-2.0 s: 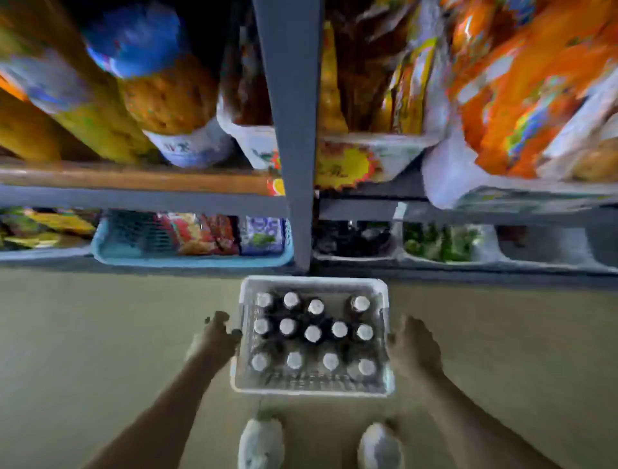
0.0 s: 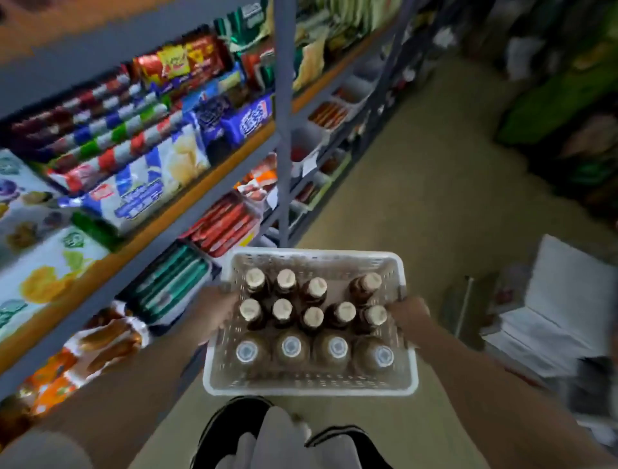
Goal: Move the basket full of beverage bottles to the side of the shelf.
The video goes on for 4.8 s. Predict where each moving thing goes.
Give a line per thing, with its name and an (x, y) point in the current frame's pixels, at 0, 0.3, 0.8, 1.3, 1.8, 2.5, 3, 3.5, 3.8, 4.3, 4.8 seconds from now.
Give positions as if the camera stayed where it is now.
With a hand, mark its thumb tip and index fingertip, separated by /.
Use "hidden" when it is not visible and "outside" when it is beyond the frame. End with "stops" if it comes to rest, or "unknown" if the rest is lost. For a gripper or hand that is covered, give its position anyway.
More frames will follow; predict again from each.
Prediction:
white plastic basket: (311, 323) (368, 234) (451, 167) (560, 126) outside outside outside outside outside outside outside
brown Nescafe coffee bottle: (257, 284) (327, 189) (433, 128) (544, 95) outside outside outside outside outside outside outside
brown Nescafe coffee bottle: (314, 291) (375, 208) (464, 150) (576, 112) outside outside outside outside outside outside outside
brown Nescafe coffee bottle: (253, 314) (319, 212) (420, 137) (534, 101) outside outside outside outside outside outside outside
brown Nescafe coffee bottle: (285, 284) (355, 192) (455, 129) (568, 94) outside outside outside outside outside outside outside
brown Nescafe coffee bottle: (283, 313) (342, 220) (434, 154) (544, 116) outside outside outside outside outside outside outside
brown Nescafe coffee bottle: (341, 315) (393, 235) (469, 176) (578, 135) outside outside outside outside outside outside outside
brown Nescafe coffee bottle: (312, 320) (369, 230) (452, 162) (563, 121) outside outside outside outside outside outside outside
brown Nescafe coffee bottle: (365, 287) (423, 215) (501, 164) (617, 120) outside outside outside outside outside outside outside
brown Nescafe coffee bottle: (371, 318) (420, 243) (489, 187) (600, 141) outside outside outside outside outside outside outside
milk tea bottle with white cap: (291, 349) (345, 249) (427, 170) (537, 128) (613, 100) outside outside outside outside outside outside
left hand: (236, 301)/(231, 307) (307, 194)/(307, 196) (424, 121)/(416, 124) (529, 92)/(527, 93) outside outside outside outside outside outside outside
right hand: (389, 309)/(392, 314) (439, 244)/(441, 247) (502, 191)/(503, 195) (617, 145)/(612, 150) outside outside outside outside outside outside outside

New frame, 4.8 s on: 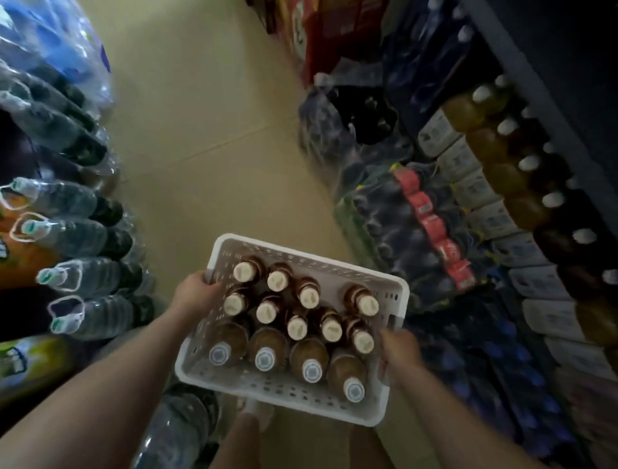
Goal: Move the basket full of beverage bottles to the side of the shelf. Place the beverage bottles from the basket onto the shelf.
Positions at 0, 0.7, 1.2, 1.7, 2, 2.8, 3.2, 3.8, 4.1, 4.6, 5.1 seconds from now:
white plastic basket: (294, 329) (286, 276) (294, 273) stops
brown Nescafe coffee bottle: (248, 271) (246, 253) (246, 252) (245, 257) (250, 234) hidden hidden hidden hidden hidden hidden
brown Nescafe coffee bottle: (307, 292) (286, 254) (282, 251) (285, 253) (303, 221) hidden hidden hidden hidden hidden hidden
brown Nescafe coffee bottle: (238, 302) (244, 275) stops
brown Nescafe coffee bottle: (280, 278) (268, 252) stops
brown Nescafe coffee bottle: (269, 309) (267, 271) stops
brown Nescafe coffee bottle: (329, 326) (303, 266) hidden hidden hidden hidden hidden hidden hidden hidden hidden
brown Nescafe coffee bottle: (297, 322) (281, 267) (276, 253) stops
brown Nescafe coffee bottle: (361, 301) (322, 247) stops
brown Nescafe coffee bottle: (359, 337) (323, 267) stops
milk tea bottle with white cap: (267, 350) (275, 294) stops
left hand: (224, 280)/(225, 289) (235, 269)/(237, 272) (241, 255)/(234, 245) (245, 260)/(245, 249) (257, 229)/(255, 212) unknown
right hand: (380, 329)/(379, 338) (336, 251)/(336, 256) (286, 251)/(288, 243) (289, 259)/(290, 248) (306, 221)/(318, 209) unknown

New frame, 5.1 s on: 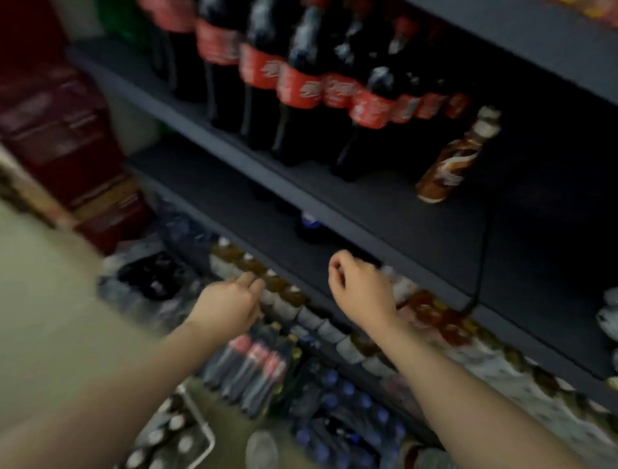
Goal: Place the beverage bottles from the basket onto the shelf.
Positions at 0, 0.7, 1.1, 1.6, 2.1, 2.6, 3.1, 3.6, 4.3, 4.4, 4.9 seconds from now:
brown Nescafe coffee bottle: outside outside outside outside (53, 447) (302, 238) (403, 215) (418, 196) (442, 171) (440, 170) (435, 182)
brown Nescafe coffee bottle: (112, 449) (112, 449) (112, 449) (127, 433) (167, 370) (405, 257) (472, 193) (480, 181) (496, 164) (498, 163) (507, 163)
left hand: (255, 308)/(248, 307) outside outside outside (60, 442)/(45, 423) (331, 241)/(306, 211) (452, 184)/(434, 156) (437, 216)/(417, 182) (454, 196)/(433, 165) (451, 195)/(432, 162) (424, 208)/(414, 181)
right hand: (330, 263)/(331, 264) (109, 454)/(107, 446) (107, 454)/(99, 450) (117, 444)/(119, 426) (158, 374)/(174, 352) (417, 210)/(436, 212) (473, 156)/(483, 161) (471, 174)/(486, 161) (493, 150)/(499, 147) (493, 151)/(501, 147) (493, 175)/(501, 168)

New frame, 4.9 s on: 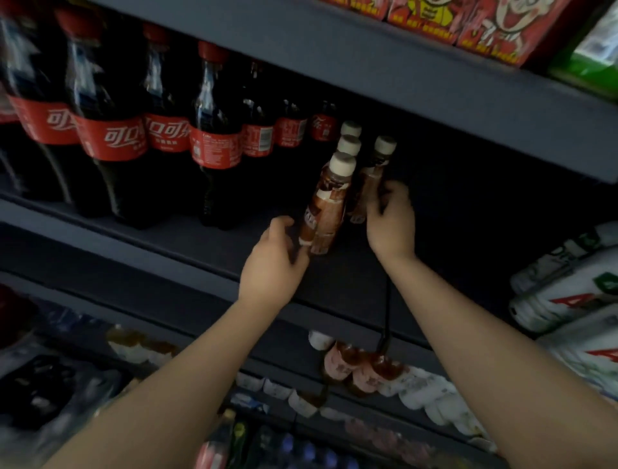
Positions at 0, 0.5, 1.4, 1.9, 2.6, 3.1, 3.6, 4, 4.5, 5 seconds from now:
brown Nescafe coffee bottle: outside outside outside outside outside (201, 346) (332, 254) (340, 250) (354, 236) (366, 224)
brown Nescafe coffee bottle: hidden hidden outside outside outside (314, 341) (373, 222) (380, 201) (382, 168) (382, 168)
left hand: (308, 246)/(291, 217) outside outside outside outside (198, 321)/(193, 279) (352, 221)/(336, 185) (339, 284)/(313, 248) (356, 269)/(321, 244) (331, 241)/(304, 204)
right hand: (373, 193)/(380, 183) outside outside outside outside (323, 280)/(347, 280) (374, 180)/(386, 179) (370, 212)/(381, 194) (383, 192)/(376, 180) (385, 190)/(385, 167)

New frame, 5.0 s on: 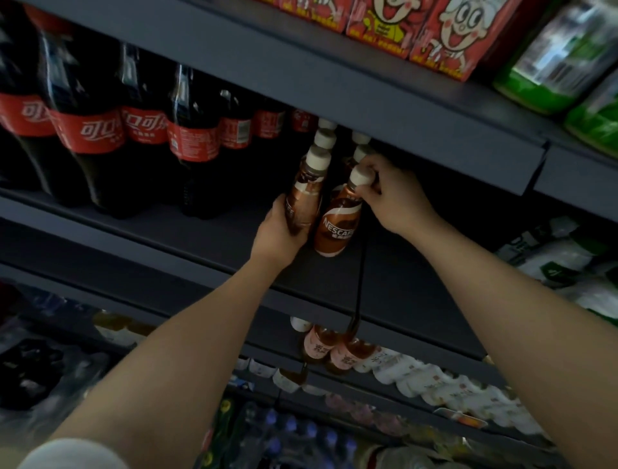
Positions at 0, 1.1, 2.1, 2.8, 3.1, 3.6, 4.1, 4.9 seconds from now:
brown Nescafe coffee bottle: (305, 191) hidden hidden hidden (295, 209) stops
brown Nescafe coffee bottle: outside outside outside outside outside (395, 314) (366, 239) (390, 233)
brown Nescafe coffee bottle: outside outside outside outside outside (452, 281) (386, 168) (386, 179)
left hand: (309, 230)/(283, 194) outside outside outside outside (399, 284)/(389, 256) (373, 260)/(341, 227) (377, 261)/(357, 237)
right hand: (357, 184)/(358, 162) outside outside outside outside/(206, 453) (447, 245)/(459, 243) (391, 176)/(390, 174) (398, 207)/(403, 188)

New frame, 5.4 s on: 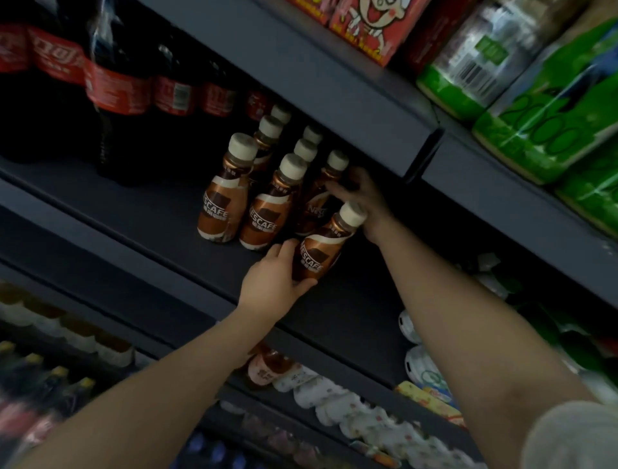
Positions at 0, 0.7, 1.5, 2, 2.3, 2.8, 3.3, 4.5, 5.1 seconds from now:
brown Nescafe coffee bottle: (324, 247) (336, 237) (346, 225) stops
brown Nescafe coffee bottle: (322, 191) (368, 193) (347, 199) stops
brown Nescafe coffee bottle: outside outside outside outside outside outside outside (324, 265) (344, 270)
milk tea bottle with white cap: outside outside outside outside outside outside outside (130, 415) (228, 401)
left hand: (315, 277)/(297, 237) (331, 270)/(313, 230) outside/(23, 456) outside outside outside outside (158, 381)/(136, 342) (272, 357)/(242, 321)
right hand: (330, 186)/(339, 176) (358, 194)/(363, 192) (126, 405)/(115, 418) outside outside outside outside (334, 225)/(349, 220) (262, 416)/(275, 325)

